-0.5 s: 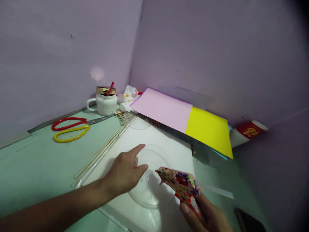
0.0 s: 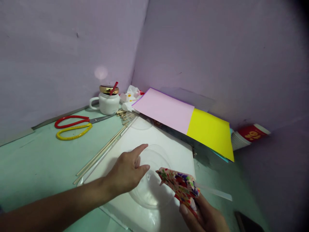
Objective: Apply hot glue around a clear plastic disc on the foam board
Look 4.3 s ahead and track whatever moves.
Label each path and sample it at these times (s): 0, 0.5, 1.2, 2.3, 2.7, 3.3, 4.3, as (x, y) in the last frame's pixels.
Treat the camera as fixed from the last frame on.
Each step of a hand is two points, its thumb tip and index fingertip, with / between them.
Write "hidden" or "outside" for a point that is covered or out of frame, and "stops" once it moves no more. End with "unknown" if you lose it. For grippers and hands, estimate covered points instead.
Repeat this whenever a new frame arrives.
left hand: (148, 165)/(147, 145) (147, 164)/(147, 145) (146, 165)/(147, 145) (147, 155)/(147, 147) stops

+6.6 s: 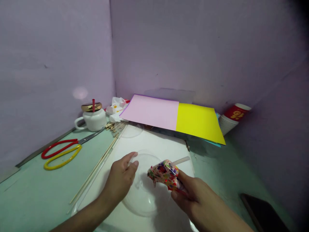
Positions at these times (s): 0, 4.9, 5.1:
floral hot glue gun: (165, 174) (155, 153) (174, 163)
clear plastic disc: (143, 182) (145, 170) (145, 170)
left hand: (138, 159)/(137, 154) (168, 194)/(160, 194) (176, 221)/(176, 205)
right hand: (171, 191)/(158, 175) (172, 199)/(166, 184) (162, 182)/(155, 181)

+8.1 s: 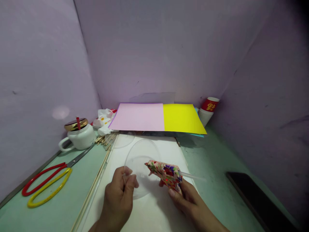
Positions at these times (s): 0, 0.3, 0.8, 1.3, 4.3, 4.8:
floral hot glue gun: (167, 174) (166, 174) (166, 174) (168, 172) (193, 155) (198, 159)
clear plastic disc: (143, 168) (144, 168) (144, 168) (144, 168) (152, 173) (152, 173)
right hand: (167, 188)/(160, 182) (166, 186)/(160, 183) (166, 187)/(161, 186) (170, 186)/(167, 191) (201, 162)/(189, 170) (200, 165)/(187, 172)

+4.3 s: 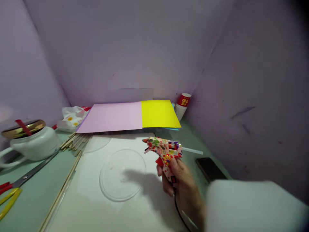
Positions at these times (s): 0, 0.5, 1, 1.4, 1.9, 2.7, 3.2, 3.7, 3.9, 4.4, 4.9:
floral hot glue gun: (165, 151) (170, 155) (159, 150) (153, 168) (152, 161) (151, 146) (147, 150) (149, 151) (153, 151) (152, 152) (146, 167)
clear plastic disc: (123, 174) (123, 174) (123, 174) (123, 174) (123, 174) (123, 174) (123, 174) (123, 174) (123, 174) (125, 188) (114, 173)
white tissue: hidden hidden (165, 176) (117, 175) (79, 168) (117, 153) (121, 159) (58, 143) (56, 147) (51, 157) (51, 157)
right hand: (172, 158)/(162, 167) (171, 161)/(160, 169) (168, 163)/(159, 168) (155, 178)/(152, 194) (154, 171)/(151, 184) (155, 150)/(149, 162) (148, 154)/(144, 164) (152, 154)/(146, 167) (155, 154)/(148, 169) (156, 155)/(148, 167) (148, 179)/(145, 180)

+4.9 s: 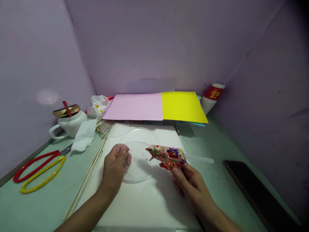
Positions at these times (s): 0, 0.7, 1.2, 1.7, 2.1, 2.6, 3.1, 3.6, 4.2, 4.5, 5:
clear plastic disc: (140, 156) (140, 156) (140, 156) (139, 156) (140, 155) (140, 155) (140, 155) (140, 156) (146, 167) stops
left hand: (128, 146)/(128, 153) (130, 152)/(132, 158) (132, 155)/(134, 159) (133, 154)/(135, 159) (134, 153)/(136, 160) (134, 152)/(136, 159) (135, 152)/(136, 158) (135, 151)/(135, 158) (139, 152)/(138, 158) stops
right hand: (171, 168)/(167, 169) (167, 176)/(166, 179) (168, 173)/(166, 180) (167, 172)/(167, 181) (168, 171)/(166, 177) (167, 168)/(167, 176) (168, 167)/(168, 177) (167, 167)/(166, 175) (169, 170)/(163, 166) (169, 170)/(168, 176) (167, 167)/(166, 172)

